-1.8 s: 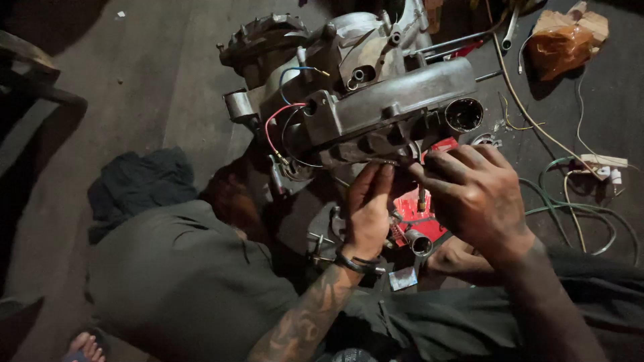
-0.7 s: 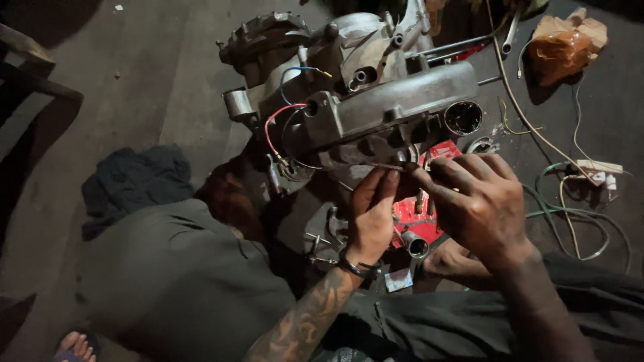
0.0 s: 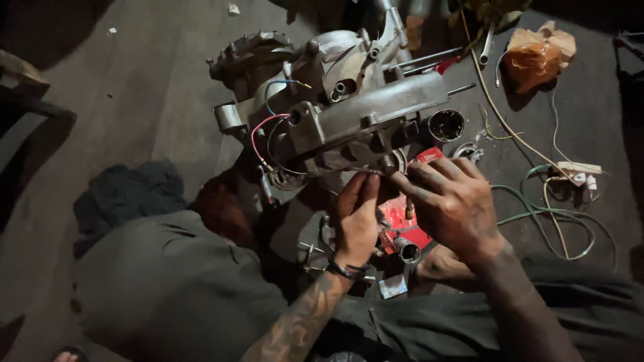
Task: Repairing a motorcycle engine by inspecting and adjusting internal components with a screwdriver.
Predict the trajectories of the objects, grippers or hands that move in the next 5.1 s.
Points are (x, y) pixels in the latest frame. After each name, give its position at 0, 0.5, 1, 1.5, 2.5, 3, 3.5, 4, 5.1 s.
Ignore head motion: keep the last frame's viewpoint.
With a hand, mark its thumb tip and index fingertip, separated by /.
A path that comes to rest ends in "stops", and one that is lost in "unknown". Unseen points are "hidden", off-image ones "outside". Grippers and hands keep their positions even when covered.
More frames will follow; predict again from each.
screwdriver with yellow and black handle: (390, 176) (384, 175) (379, 176) (375, 176) (377, 176) (372, 177) (372, 175) stops
left hand: (376, 173)/(387, 177) (368, 175)/(379, 173) (365, 175)/(375, 174) (361, 175)/(370, 173) (362, 175)/(370, 171) (357, 176)/(365, 172) (352, 177)/(354, 176) (357, 194)/(349, 169) (361, 186)/(355, 170)
right hand: (412, 187)/(396, 179) (403, 194)/(397, 188) (399, 201)/(396, 192) (394, 200)/(390, 199) (400, 206)/(386, 191) (402, 206)/(378, 190) (394, 204)/(380, 193) (387, 200)/(374, 193) (387, 202)/(377, 190)

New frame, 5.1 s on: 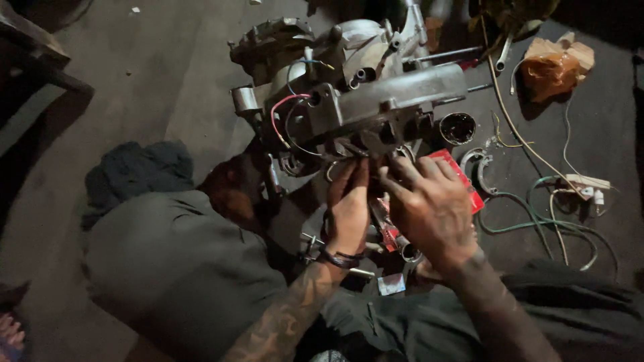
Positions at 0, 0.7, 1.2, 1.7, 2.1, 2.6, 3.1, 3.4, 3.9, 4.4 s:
screwdriver with yellow and black handle: (378, 164) (390, 167) (386, 168) (393, 167) (401, 168) (411, 163) (402, 156) stops
left hand: (369, 178)/(364, 162) (381, 156)/(390, 158) (369, 160)/(383, 167) (387, 160)/(394, 162) (391, 159)/(402, 169) (400, 162)/(411, 167) (383, 152)/(400, 158) (381, 162)/(395, 168) (387, 159)/(399, 162) (386, 160)/(400, 171)
right hand: (395, 192)/(386, 180) (412, 199)/(401, 188) (405, 203)/(392, 190) (412, 196)/(398, 182) (416, 202)/(406, 180) (437, 181)/(415, 165) (422, 168)/(413, 167) (423, 170)/(412, 170) (432, 169)/(416, 166) (430, 175)/(411, 169)

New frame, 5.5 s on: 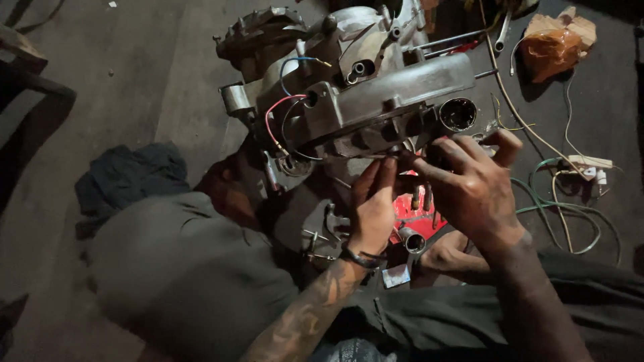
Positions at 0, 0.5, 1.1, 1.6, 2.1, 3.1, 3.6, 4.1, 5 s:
screwdriver with yellow and black handle: (406, 157) (412, 152) (408, 155) (400, 161) (401, 166) (392, 172) (396, 156) (387, 162) (420, 188)
left hand: (390, 181)/(390, 163) (397, 156)/(410, 160) (394, 159)/(409, 165) (384, 165)/(397, 165) (389, 170)/(401, 165) (383, 173)/(385, 170) (381, 150)/(389, 152) (392, 192)/(372, 163) (412, 191)/(412, 181)
right hand: (428, 159)/(411, 168) (433, 158)/(416, 167) (432, 159)/(414, 167) (426, 176)/(407, 173) (428, 173)/(405, 172) (418, 187)/(400, 178) (420, 180)/(402, 166) (410, 190)/(395, 173) (438, 215)/(424, 187)

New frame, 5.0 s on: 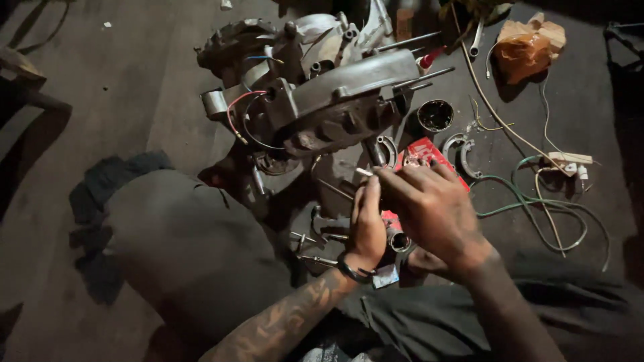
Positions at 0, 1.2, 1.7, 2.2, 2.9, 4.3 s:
left hand: (379, 183)/(381, 175) (370, 158)/(369, 156) (385, 153)/(380, 149) (377, 149)/(385, 145) (385, 149)/(391, 150) (381, 164)/(389, 162)
right hand: (399, 203)/(383, 175) (401, 208)/(394, 185) (407, 191)/(393, 170) (389, 187)/(392, 163) (390, 180)/(388, 162) (391, 187)/(386, 166)

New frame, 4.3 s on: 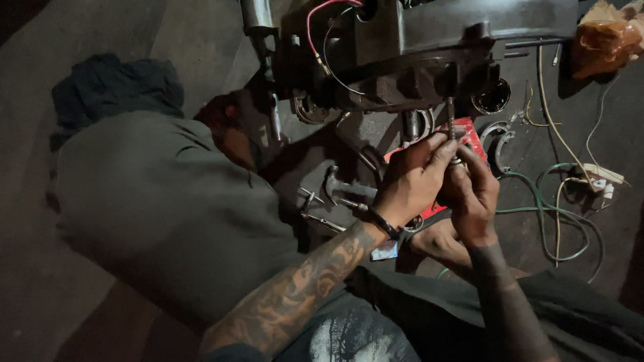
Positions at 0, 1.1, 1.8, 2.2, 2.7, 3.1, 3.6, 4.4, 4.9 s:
screwdriver with yellow and black handle: (453, 149) (458, 145) (460, 148) (451, 149) (440, 149) (450, 128) (461, 143) (471, 139) (464, 127)
left hand: (456, 139)/(459, 138) (463, 131)/(468, 131) (472, 133)/(475, 143) (459, 137)/(460, 140) (444, 137)/(447, 139) (452, 128)/(456, 127) (471, 132)/(478, 142) (479, 129)/(488, 138) (463, 130)/(469, 126)
right hand: (452, 168)/(451, 142) (458, 161)/(457, 138) (459, 165)/(457, 141) (451, 166)/(446, 144) (442, 161)/(438, 139) (447, 153)/(453, 130) (452, 166)/(463, 141) (468, 162)/(477, 133) (466, 158)/(473, 129)

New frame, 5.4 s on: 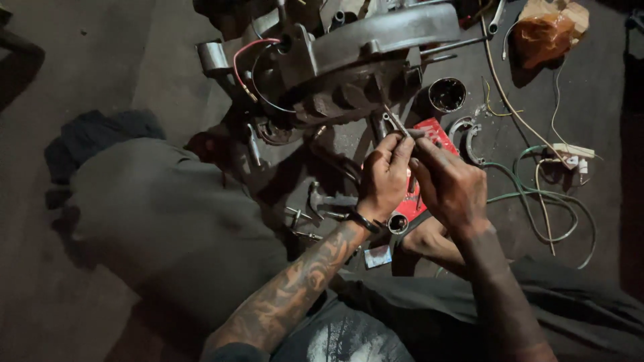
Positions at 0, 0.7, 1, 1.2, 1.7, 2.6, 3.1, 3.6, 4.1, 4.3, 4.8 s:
screwdriver with yellow and black handle: (412, 142) (406, 136) (402, 137) (407, 139) (401, 135) (398, 135) (400, 135) (399, 135) (397, 132) stops
left hand: (409, 131)/(421, 137) (401, 128)/(407, 130) (396, 133)/(404, 131) (405, 133)/(416, 140) (396, 128)/(409, 130) (394, 132)/(403, 126) (396, 130)/(409, 127) (396, 129)/(408, 130) (393, 128)/(404, 132) (393, 129)/(403, 130) (392, 128)/(402, 137)
right hand: (411, 161)/(414, 139) (408, 157)/(411, 135) (405, 157)/(403, 135) (411, 161)/(411, 139) (409, 155)/(404, 135) (405, 153)/(399, 132) (404, 152)/(401, 132) (405, 154)/(403, 137) (403, 154)/(403, 135) (402, 158)/(402, 139) (397, 156)/(398, 137)

